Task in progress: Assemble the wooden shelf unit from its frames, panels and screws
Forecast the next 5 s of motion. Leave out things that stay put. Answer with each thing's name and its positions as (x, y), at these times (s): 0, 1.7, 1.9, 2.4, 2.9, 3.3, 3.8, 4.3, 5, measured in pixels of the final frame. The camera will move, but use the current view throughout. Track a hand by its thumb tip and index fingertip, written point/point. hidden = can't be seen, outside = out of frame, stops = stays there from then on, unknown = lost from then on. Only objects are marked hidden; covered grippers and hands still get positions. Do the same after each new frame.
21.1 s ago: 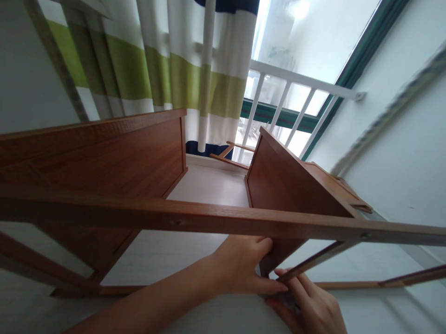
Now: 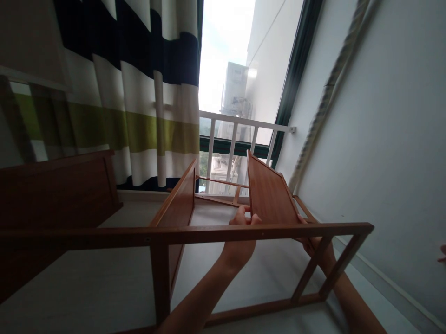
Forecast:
small wooden shelf panel: (270, 195) (249, 181) (248, 173) (233, 169) (225, 164) (223, 166) (233, 170) (240, 180) (252, 187)
ladder-like wooden side frame: (237, 195) (239, 198) (244, 196) (246, 191) (264, 174) (285, 155) (309, 169) (342, 188) (361, 190)
left hand: (259, 215)/(257, 214) (248, 201)/(248, 183) (244, 199)/(241, 180) (236, 200)/(224, 177) (233, 202)/(217, 178) (235, 201)/(221, 177) (240, 202)/(233, 181) (245, 203)/(239, 185) (256, 207)/(249, 191)

